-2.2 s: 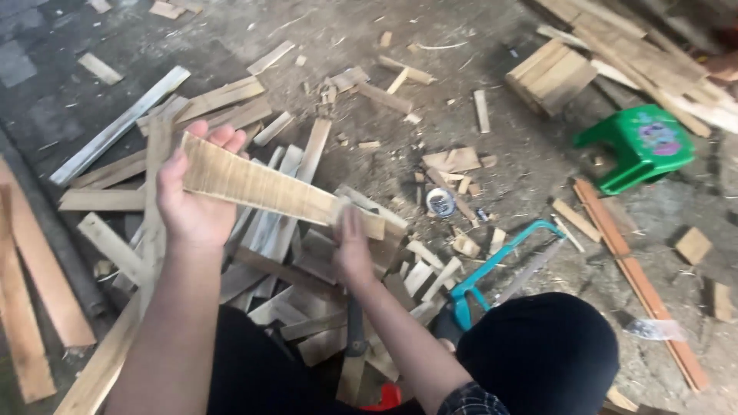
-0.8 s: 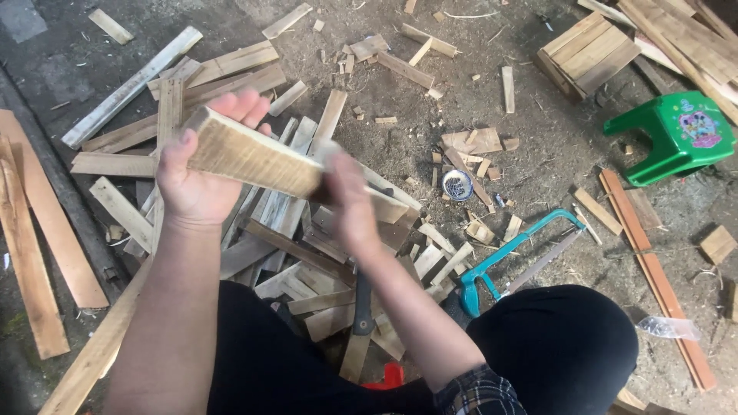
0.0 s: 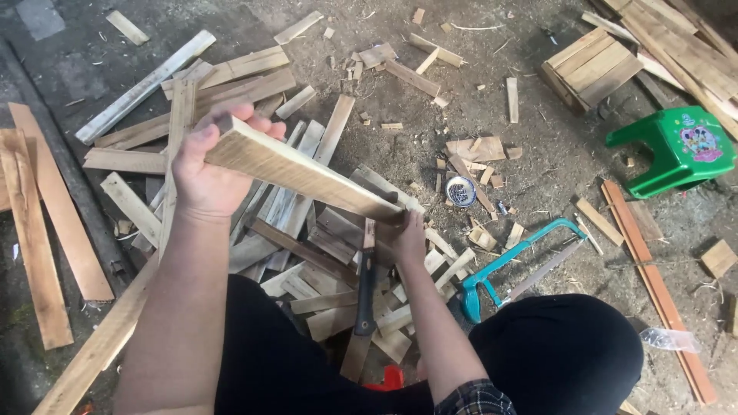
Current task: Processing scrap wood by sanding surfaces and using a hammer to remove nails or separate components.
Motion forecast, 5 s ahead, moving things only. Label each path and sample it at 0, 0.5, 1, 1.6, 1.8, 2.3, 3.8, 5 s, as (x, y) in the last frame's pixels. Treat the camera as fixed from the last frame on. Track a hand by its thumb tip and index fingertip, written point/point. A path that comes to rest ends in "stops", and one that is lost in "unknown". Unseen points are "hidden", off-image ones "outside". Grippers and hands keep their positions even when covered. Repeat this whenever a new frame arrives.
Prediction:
long wooden plank: (309, 175) (307, 175) (298, 179) (301, 181) (303, 181) (296, 162) (329, 172) (302, 180)
grey sandpaper piece: (409, 205) (372, 242) (377, 247) (377, 247) (377, 247) (374, 240) (286, 147) (375, 209)
left hand: (211, 128)/(243, 103) (200, 125)/(229, 101) (220, 149)/(256, 128) (225, 164)/(262, 142) (227, 162)/(265, 141) (180, 103)/(201, 93) (212, 113)/(235, 91) (201, 106)/(220, 98)
right hand: (402, 234)/(404, 216) (376, 249)/(377, 236) (371, 201)/(365, 192) (374, 202)/(374, 202) (381, 200)/(381, 201) (380, 276)/(381, 233) (310, 200)/(281, 168) (372, 233)/(366, 202)

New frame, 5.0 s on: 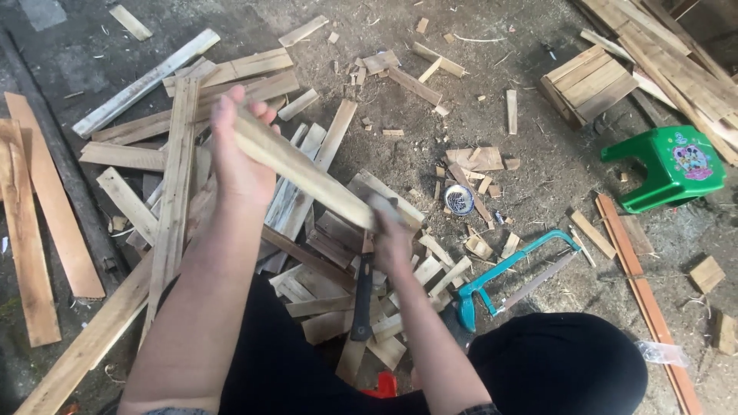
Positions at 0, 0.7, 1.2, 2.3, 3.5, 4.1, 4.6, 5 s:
long wooden plank: (309, 175) (297, 169) (182, 196) (215, 225) stops
grey sandpaper piece: (382, 207) (405, 212) (401, 214) (406, 225) stops
grey-brown wooden slat: (414, 85) (414, 85) (414, 85) (414, 85) (434, 87) (428, 118) (446, 110) (558, 123)
pale wooden slat: (439, 59) (439, 59) (439, 59) (439, 59) (315, 107) (311, 114) (317, 120) (245, 103)
short pale wood piece: (429, 70) (429, 70) (429, 70) (429, 70) (386, 107) (376, 148) (387, 145) (319, 114)
left hand: (219, 95)/(238, 88) (208, 110)/(206, 67) outside/(23, 252) (385, 189)/(380, 175) (349, 105)/(341, 94) (333, 137)/(327, 145) (342, 139)/(343, 149) (276, 128)/(286, 135)
right hand: (377, 232)/(373, 200) (408, 233)/(402, 213) (389, 240)/(393, 227) (423, 119)/(430, 105) (436, 134)/(419, 122) (405, 177)/(408, 172) (423, 170)/(427, 156) (506, 162)/(509, 157)

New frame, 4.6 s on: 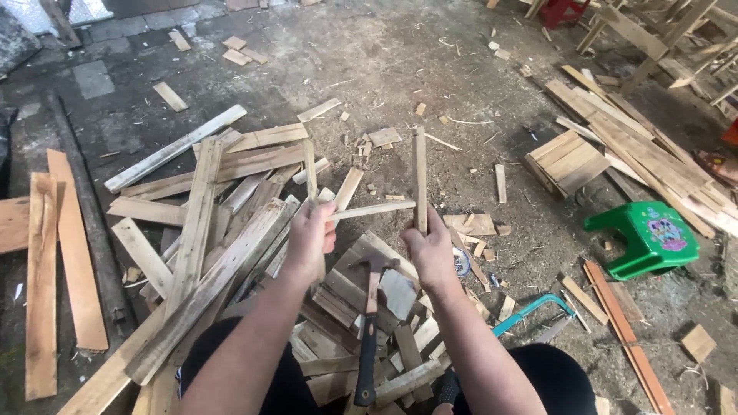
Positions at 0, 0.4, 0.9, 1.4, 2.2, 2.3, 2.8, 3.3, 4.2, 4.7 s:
grey-brown wooden slat: (421, 181) (517, 191) (409, 239) (368, 286) (359, 273) stops
pale wooden slat: (311, 184) (248, 170) (313, 259) (332, 252) (365, 244) (366, 243) (364, 245) (363, 231) (369, 252) (289, 183)
short pale wood piece: (372, 209) (313, 180) (337, 283) (370, 266) (364, 268) (365, 267) (363, 270) (363, 267) (358, 277) (358, 271)
left hand: (332, 203)/(333, 211) (274, 192)/(283, 198) (320, 259)/(304, 266) (337, 239)/(342, 259) (335, 265)/(339, 251) (334, 262)/(338, 250) (350, 264)/(346, 254) (349, 243)/(357, 247) (342, 254)/(345, 255) (282, 195)/(311, 206)
right hand: (404, 231)/(407, 218) (479, 224)/(482, 220) (413, 260)/(416, 252) (367, 299)/(379, 294) (366, 288)/(358, 260) (367, 288)/(359, 259) (366, 293)/(356, 259) (363, 289)/(359, 253) (369, 300)/(354, 264) (352, 292)/(357, 264)

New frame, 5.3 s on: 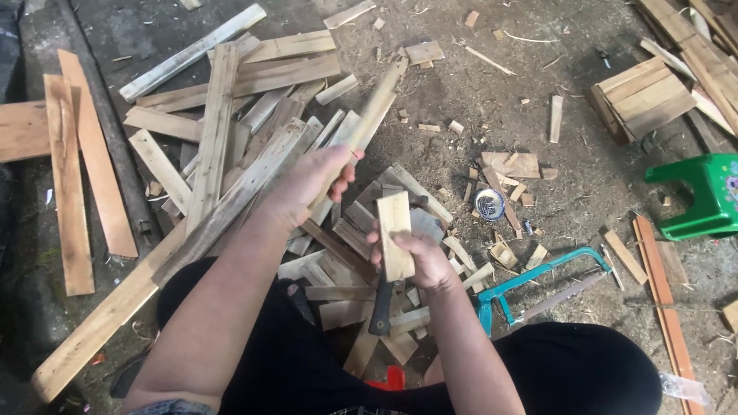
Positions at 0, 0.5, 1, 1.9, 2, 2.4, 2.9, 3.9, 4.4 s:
claw hammer: (383, 294) (383, 294) (383, 294) (383, 294) (383, 294) (383, 294) (383, 294) (435, 241) (405, 269)
grey-brown wooden slat: (392, 190) (392, 190) (392, 190) (392, 190) (413, 207) (444, 207) (437, 227) stops
pale wooden slat: (367, 124) (379, 149) (377, 161) (351, 182) (351, 183) (362, 181) (362, 208) (370, 233) (370, 231)
short pale wood piece: (395, 236) (406, 228) (420, 229) (563, 334) stops
left hand: (345, 147)/(357, 154) (356, 188)/(349, 150) (356, 196)/(353, 159) (350, 190)/(348, 189) (350, 192)/(349, 188) (350, 196)/(350, 183) (353, 210)/(349, 204) (343, 241)/(341, 246) (351, 232)/(347, 246)
right hand: (393, 238)/(375, 225) (394, 243)/(394, 221) (411, 242)/(412, 201) (391, 254)/(418, 240) (386, 258)/(412, 241) (416, 236)/(420, 243) (411, 253)/(423, 267) (419, 260)/(423, 229) (396, 265)/(401, 270)

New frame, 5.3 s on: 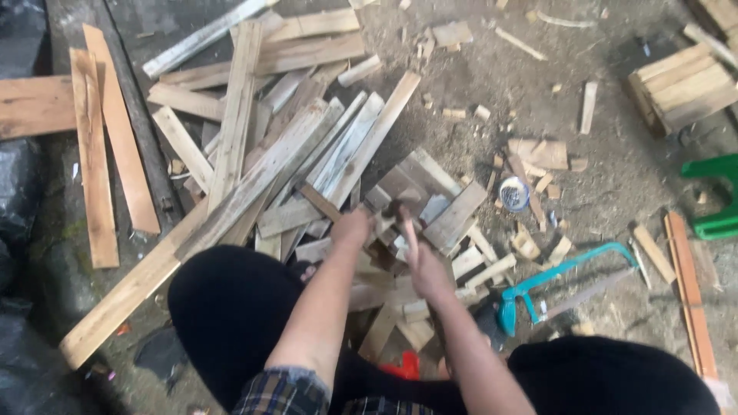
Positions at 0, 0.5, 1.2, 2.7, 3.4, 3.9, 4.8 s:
claw hammer: (415, 256) (429, 266) (452, 244) (495, 262) (515, 253) (456, 272) (489, 239)
grey-brown wooden slat: (455, 216) (455, 216) (455, 216) (455, 216) (458, 208) (414, 216) (422, 205)
pale wooden slat: (381, 221) (382, 227) (395, 215) (401, 194) stops
left hand: (363, 218)/(364, 231) (361, 226)/(359, 236) (360, 221)/(360, 229) (368, 210)/(355, 197) (408, 230)/(404, 211) (381, 214)/(371, 223) (385, 215)/(375, 224)
right hand: (409, 251)/(414, 256) (414, 250)/(419, 250) (429, 234)/(431, 232) (475, 235)/(473, 240) (471, 239)/(472, 241) (427, 246)/(425, 247) (459, 228)/(446, 221)

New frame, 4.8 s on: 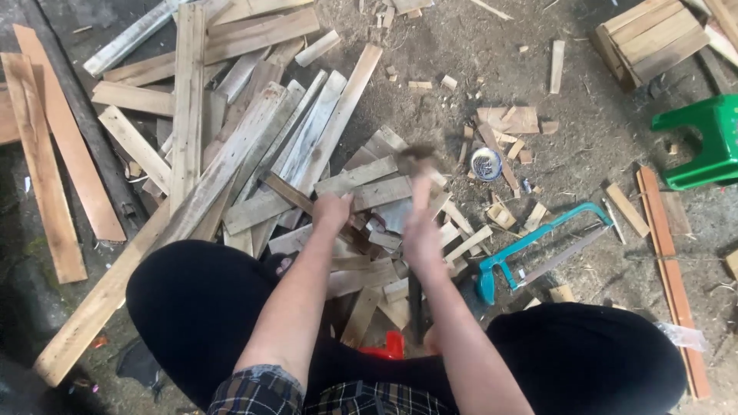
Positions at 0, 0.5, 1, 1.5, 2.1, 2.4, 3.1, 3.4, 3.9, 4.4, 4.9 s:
claw hammer: (419, 231) (470, 215) (473, 216) (454, 221) (416, 225) (414, 227) (419, 246) (410, 252) (416, 254) (396, 259) (390, 257)
grey-brown wooden slat: (376, 194) (369, 196) (382, 215) (382, 215) (388, 203) (384, 200) (365, 204) (369, 201) (360, 210) (350, 220) (348, 223)
left hand: (352, 204)/(344, 214) (345, 199)/(337, 208) (349, 232)/(348, 211) (353, 235)/(351, 214) (356, 203)/(351, 202) (351, 198)/(344, 197) (348, 181)/(343, 175) (348, 185)/(344, 180) (331, 211)/(322, 217) (346, 226)/(331, 228) (344, 225)/(337, 230)
right hand: (422, 211)/(409, 206) (469, 195)/(457, 197) (474, 203)/(462, 202) (447, 204)/(444, 204) (397, 209)/(401, 209) (396, 213)/(400, 213) (408, 223)/(407, 224) (401, 228)/(397, 227) (407, 228)/(405, 226) (385, 243)/(386, 245) (381, 246)/(386, 245)

